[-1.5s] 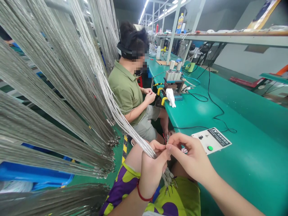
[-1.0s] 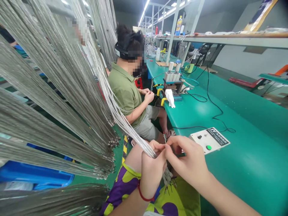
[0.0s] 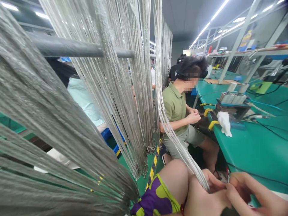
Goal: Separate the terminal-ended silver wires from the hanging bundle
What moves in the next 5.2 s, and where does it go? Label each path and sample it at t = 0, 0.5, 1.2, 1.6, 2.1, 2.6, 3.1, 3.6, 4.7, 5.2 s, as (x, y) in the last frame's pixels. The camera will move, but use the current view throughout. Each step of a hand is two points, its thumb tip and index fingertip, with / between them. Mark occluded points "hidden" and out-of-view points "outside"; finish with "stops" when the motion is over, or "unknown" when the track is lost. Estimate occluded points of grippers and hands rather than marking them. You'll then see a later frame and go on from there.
bundle of silver wires: (176, 144) (173, 139) (185, 135) (184, 139) (185, 139) (183, 140) (183, 140) (186, 143) (188, 141) (181, 137)
left hand: (245, 198)/(220, 189) (237, 195)/(215, 190) (244, 182)/(228, 188) (237, 177)/(225, 182) (238, 178)/(224, 180) (234, 180)/(219, 179) (231, 180)/(219, 178) (232, 181)/(231, 181) (231, 180)/(225, 182) (229, 180)/(221, 182)

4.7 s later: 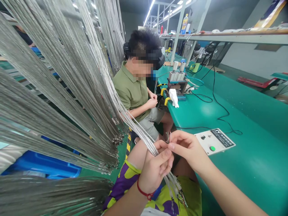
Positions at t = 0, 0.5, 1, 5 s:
bundle of silver wires: (137, 128) (131, 127) (135, 127) (130, 134)
left hand: (170, 148)/(168, 151) (169, 149)/(166, 152) (172, 155)/(169, 156) outside/(207, 194)
right hand: (169, 146)/(169, 144) (171, 148)/(169, 146) (171, 154)/(173, 154) unknown

